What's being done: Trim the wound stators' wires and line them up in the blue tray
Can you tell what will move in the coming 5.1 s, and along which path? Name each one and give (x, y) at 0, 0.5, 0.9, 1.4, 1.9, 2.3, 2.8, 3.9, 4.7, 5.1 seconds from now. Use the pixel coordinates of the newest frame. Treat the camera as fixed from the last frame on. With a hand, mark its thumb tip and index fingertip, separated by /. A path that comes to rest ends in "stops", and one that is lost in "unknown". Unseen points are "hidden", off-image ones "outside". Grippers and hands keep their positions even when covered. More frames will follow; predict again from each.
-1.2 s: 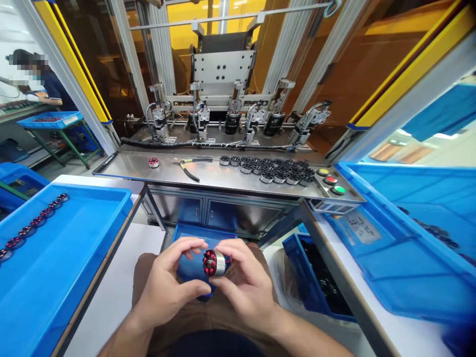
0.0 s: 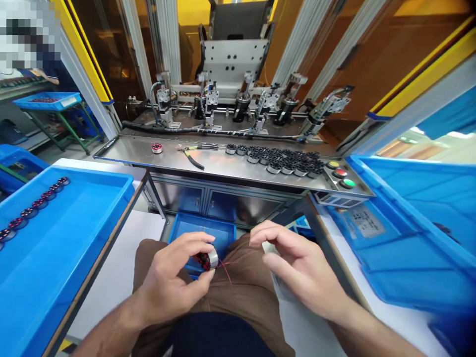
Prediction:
red-wound stator with metal ring: (208, 260) (202, 281) (173, 238) (170, 240) (174, 244) (180, 238) (193, 245) (197, 251) (202, 259) (198, 257)
green and black cutting pliers: (190, 153) (190, 153) (190, 153) (193, 155) (212, 189) (240, 237) (223, 280) (224, 282) (225, 279) (232, 268)
left hand: (208, 270)/(217, 253) (199, 293)/(212, 271) (171, 244)/(172, 227) (165, 238)/(167, 233) (171, 240)/(172, 235) (182, 244)/(181, 227) (198, 254)/(195, 233) (196, 257)/(198, 247) (200, 268)/(204, 254) (196, 272)/(195, 254)
right hand: (248, 256)/(249, 257) (230, 249)/(233, 258) (187, 163)/(191, 145) (196, 164)/(195, 154) unknown

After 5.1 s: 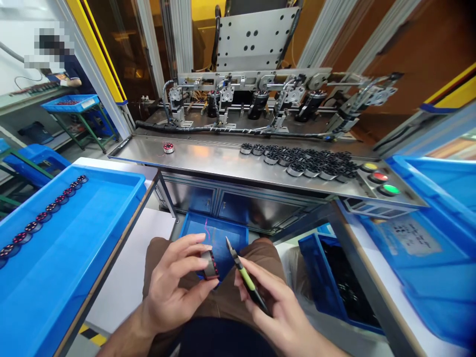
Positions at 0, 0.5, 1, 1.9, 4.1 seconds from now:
green and black cutting pliers: (246, 278) (253, 306) (247, 308) (244, 297) (193, 166)
left hand: (207, 280)/(207, 263) (203, 277)/(211, 261) (201, 275)/(199, 272) (199, 271)/(201, 268) outside
right hand: (248, 295)/(233, 257) (276, 347)/(247, 284) (266, 352)/(231, 284) (248, 320)/(223, 276) (192, 167)/(194, 167)

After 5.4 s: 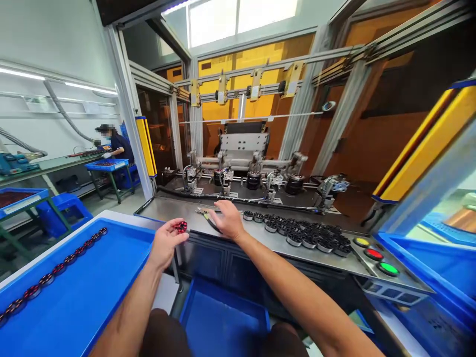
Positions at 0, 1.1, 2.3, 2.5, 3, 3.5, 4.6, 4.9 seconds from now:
red-wound stator with metal ring: (181, 227) (229, 351) (239, 354) (236, 349) (234, 344) outside (231, 354) outside
left hand: (190, 233)/(184, 220) outside/(219, 313) outside/(225, 315) outside/(228, 313) outside/(240, 324) outside/(239, 338) outside/(233, 327) outside/(239, 332)
right hand: (208, 209)/(212, 206) outside outside (251, 341)/outside outside (256, 342)/outside (251, 349)/outside (254, 352)/outside

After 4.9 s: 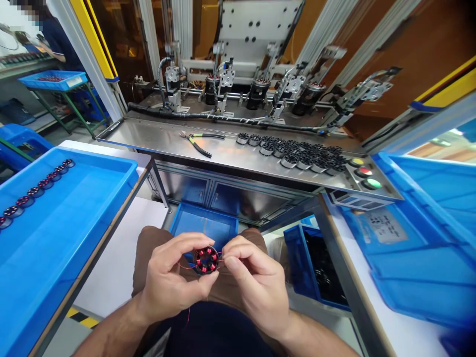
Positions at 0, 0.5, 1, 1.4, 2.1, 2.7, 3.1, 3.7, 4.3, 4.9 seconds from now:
red-wound stator with metal ring: (206, 260) (204, 265) (208, 266) (210, 268) (209, 261) (212, 252) (212, 267) (212, 255) (215, 259) (223, 267)
left hand: (210, 269)/(213, 244) (210, 279)/(215, 251) (215, 284)/(217, 253) (225, 292)/(225, 261) (224, 281)/(205, 242) (194, 269)/(216, 238) (188, 277)/(199, 243) (214, 278)/(213, 247) (209, 272)/(204, 241) (221, 267)/(231, 265)
right hand: (225, 257)/(224, 269) (226, 265)/(220, 269) (224, 292)/(220, 258) (219, 284)/(215, 286) (230, 265)/(223, 271) (234, 254)/(228, 267) (231, 260)/(226, 270) (231, 254)/(227, 271) (224, 246)/(224, 265) (245, 272)/(236, 274)

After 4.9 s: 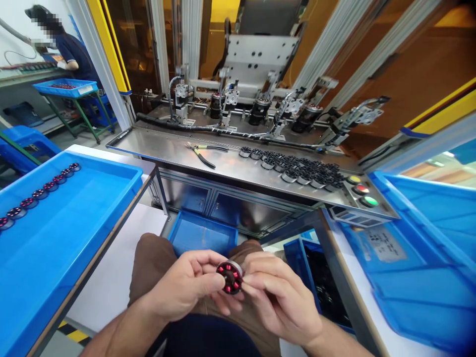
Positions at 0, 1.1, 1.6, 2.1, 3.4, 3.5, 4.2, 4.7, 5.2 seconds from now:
red-wound stator with metal ring: (230, 278) (228, 293) (214, 274) (216, 274) (226, 268) (226, 262) (215, 241) (221, 248) (225, 256)
left hand: (228, 278)/(237, 276) (210, 280)/(227, 270) (211, 314)/(217, 260) (217, 295)/(228, 267) (223, 281)/(221, 249) (223, 280)/(217, 253) (214, 258)/(202, 240) (219, 269)/(210, 246) (226, 271)/(226, 240)

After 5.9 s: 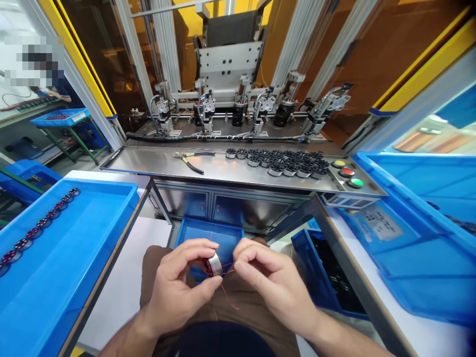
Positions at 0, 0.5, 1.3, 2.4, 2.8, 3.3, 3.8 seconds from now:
red-wound stator with metal ring: (212, 265) (206, 278) (161, 248) (196, 250) (197, 250) (194, 252) (193, 256)
green and black cutting pliers: (187, 159) (187, 159) (189, 163) (226, 288) (226, 286) (225, 287) (220, 283)
left hand: (216, 276)/(216, 254) (201, 286)/(214, 266) (159, 251)/(159, 241) (201, 260)/(195, 236) (203, 259)/(198, 237) (194, 259)/(192, 244) (191, 259)/(192, 250)
right hand: (238, 259)/(245, 275) (226, 267)/(230, 280) (191, 171)/(192, 163) (224, 309)/(214, 267) (225, 303)/(214, 265) (228, 303)/(214, 266) (224, 297)/(208, 262)

